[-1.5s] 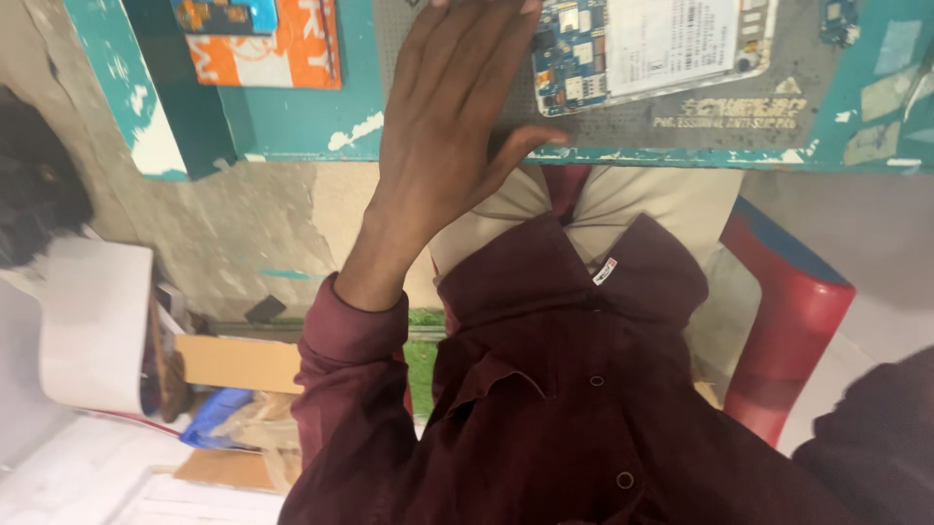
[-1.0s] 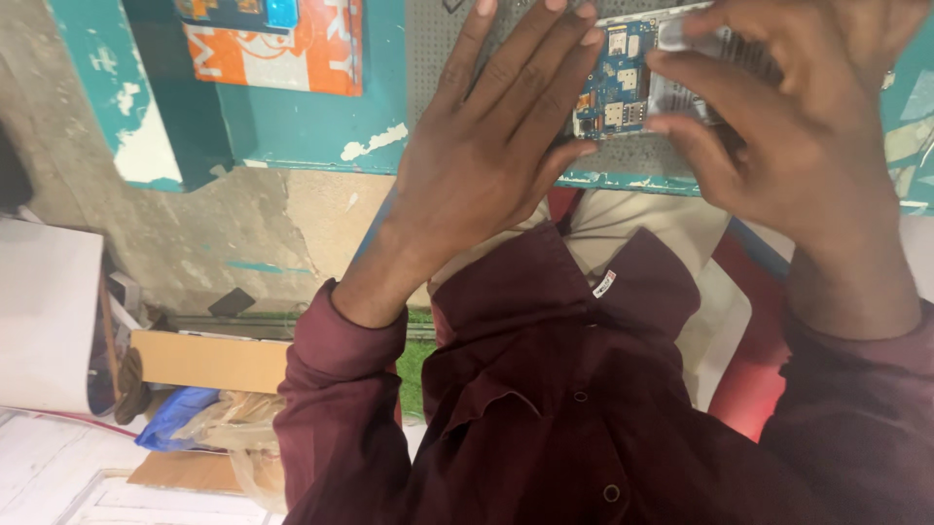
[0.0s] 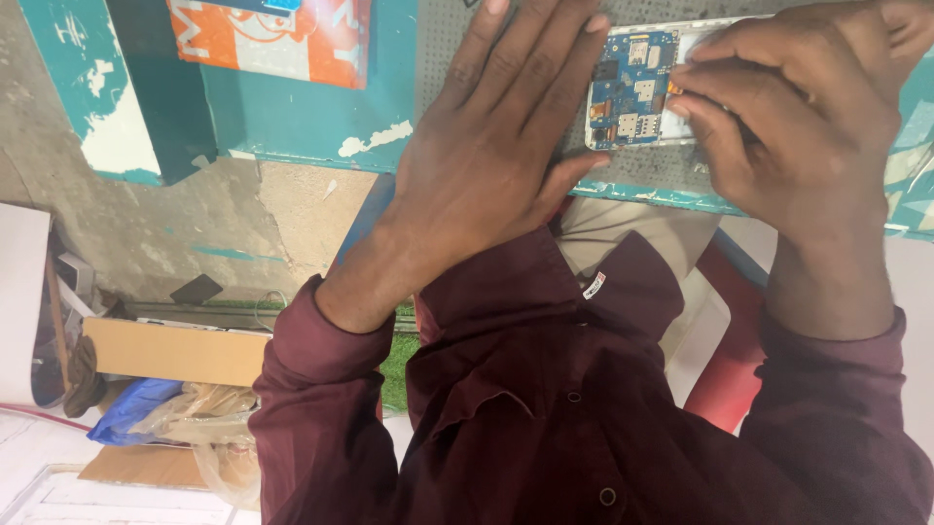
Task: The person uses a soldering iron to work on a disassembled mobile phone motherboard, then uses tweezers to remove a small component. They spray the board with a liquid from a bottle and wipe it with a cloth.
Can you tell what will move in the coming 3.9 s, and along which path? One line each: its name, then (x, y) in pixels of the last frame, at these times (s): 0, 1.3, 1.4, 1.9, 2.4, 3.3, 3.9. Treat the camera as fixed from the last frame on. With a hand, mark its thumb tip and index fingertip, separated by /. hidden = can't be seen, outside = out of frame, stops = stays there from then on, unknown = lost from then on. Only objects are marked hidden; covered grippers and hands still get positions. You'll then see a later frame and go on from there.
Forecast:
opened phone with blue motherboard and white battery: (700, 82) (704, 97) (706, 103) (703, 107) (685, 101) (689, 114) (695, 117)
left hand: (603, 164)/(591, 19) (588, 189)/(585, 81) (585, 192)/(577, 90) (587, 189)/(575, 92) (592, 186)/(566, 78) (560, 171)/(573, 147) (574, 157)/(582, 138)
right hand: (691, 111)/(696, 95) (626, 168)/(644, 141) (626, 189)/(644, 165) (633, 187)/(641, 165) (651, 181)/(655, 136) (668, 184)/(712, 95) (670, 183)/(708, 100)

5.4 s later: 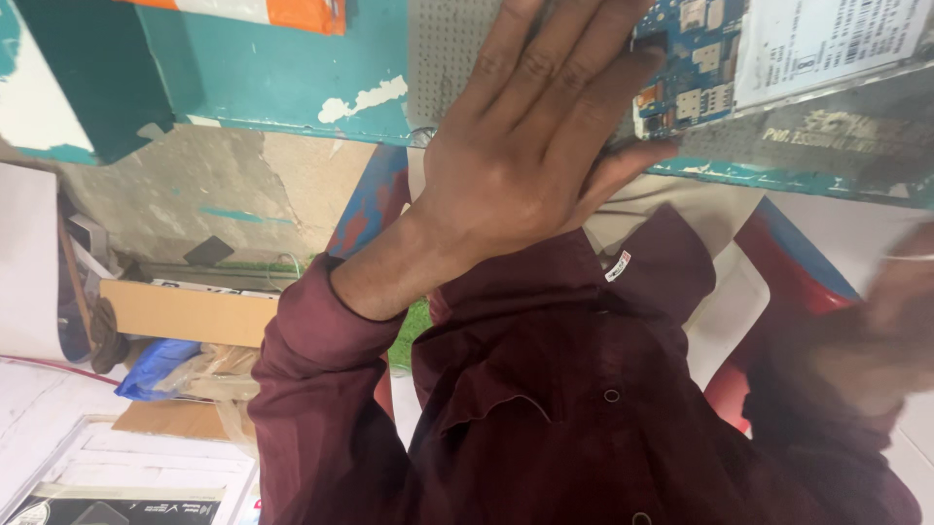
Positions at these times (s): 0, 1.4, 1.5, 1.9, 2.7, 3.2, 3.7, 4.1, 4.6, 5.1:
opened phone with blue motherboard and white battery: (788, 36) (763, 27) (763, 29) (759, 30) (767, 40) (801, 38) (800, 29) (802, 32) (806, 33) (805, 40)
metal tweezers: (911, 258) (752, 241) (751, 243) (751, 233) (713, 237) (696, 233) (693, 238) (688, 234) (688, 244) (807, 265)
left hand: (643, 147)/(635, 51) (635, 139)/(626, 54) (634, 142)/(626, 56) (635, 151)/(626, 61) (638, 156)/(627, 59) (644, 152)/(638, 65) (655, 150)/(637, 65) (645, 151)/(635, 67) (646, 152)/(635, 78) (645, 155)/(637, 70)
right hand: (914, 230)/(905, 220) (706, 215)/(752, 219) (705, 221)/(749, 220) (695, 209)/(752, 221) (665, 209)/(695, 226) (646, 191)/(676, 213) (641, 203)/(672, 209) (636, 197)/(661, 201) (639, 191)/(667, 214) (774, 229)/(812, 203)

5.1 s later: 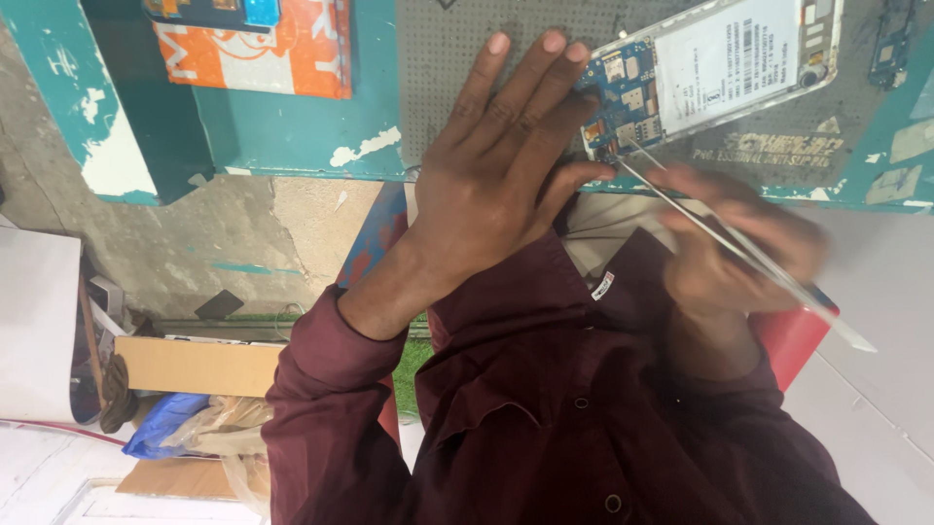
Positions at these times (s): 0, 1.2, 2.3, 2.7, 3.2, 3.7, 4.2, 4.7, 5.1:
opened phone with blue motherboard and white battery: (709, 73) (696, 68) (715, 79) (726, 87) (731, 92) (725, 91) (725, 95) stops
metal tweezers: (747, 251) (648, 191) (834, 156) (899, 144) (879, 145) (821, 170) (804, 183) (797, 189) (790, 188)
left hand: (603, 171)/(586, 104) (603, 167)/(595, 98) (590, 144)/(586, 138) (588, 143)/(590, 134) (606, 153)/(599, 131) (601, 171)/(611, 108) (617, 168)/(612, 130) (608, 169)/(614, 139) (605, 169)/(613, 140)
right hand: (716, 224)/(742, 199) (634, 140)/(630, 144) outside/(901, 161) (933, 126)/(864, 145) (862, 118)/(866, 102) (754, 166)/(806, 141) (720, 167)/(773, 161) (714, 170)/(767, 168) (715, 174)/(757, 167)

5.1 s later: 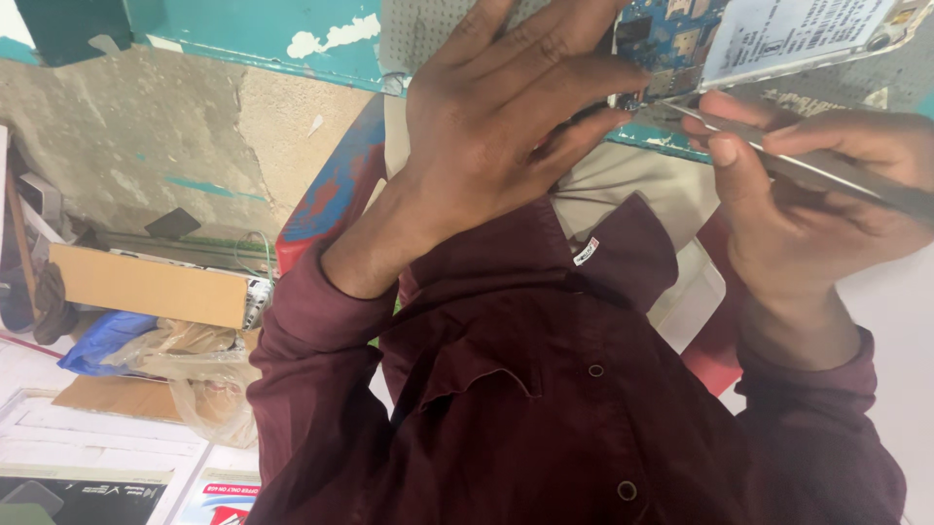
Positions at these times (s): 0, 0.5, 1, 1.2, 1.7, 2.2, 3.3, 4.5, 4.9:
metal tweezers: (810, 163) (800, 88) (813, 149) (817, 143) (812, 155) (809, 162) (846, 182) (698, 216) (711, 223)
left hand: (609, 111)/(626, 73) (605, 114)/(623, 80) (613, 113)/(622, 70) (616, 108)/(619, 74) (608, 118)/(617, 66) (603, 120)/(622, 43) (621, 118)/(634, 24) stops
right hand: (730, 137)/(779, 134) (748, 108)/(772, 92) (741, 135)/(787, 130) (747, 128)/(783, 122) (732, 140)/(770, 130) (721, 139)/(743, 136) (765, 147)/(807, 136) (657, 184)/(684, 160) (690, 176)/(695, 146)

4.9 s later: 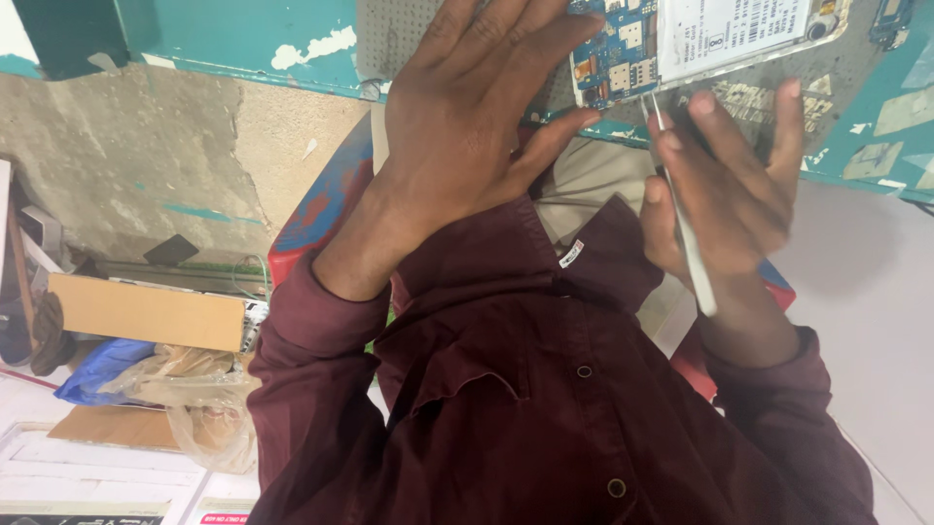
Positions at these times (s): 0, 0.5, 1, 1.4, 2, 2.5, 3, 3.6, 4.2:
metal tweezers: (680, 207) (649, 196) (635, 187) (637, 192) (710, 219) (656, 204) (637, 188) (634, 187) (640, 191)
left hand: (591, 112)/(584, 17) (586, 113)/(579, 24) (594, 115)/(581, 1) (613, 106)/outside (618, 101)/outside (614, 112)/outside (611, 112)/outside (603, 87)/(676, 31) (622, 61)/(642, 56)
right hand: (656, 164)/(659, 136) (621, 169)/(640, 137) (595, 193)/(634, 135) (592, 194)/(639, 134) (661, 165)/(671, 118) (608, 184)/(632, 142) (589, 195)/(630, 126) (584, 190)/(623, 123) (586, 199)/(627, 127)

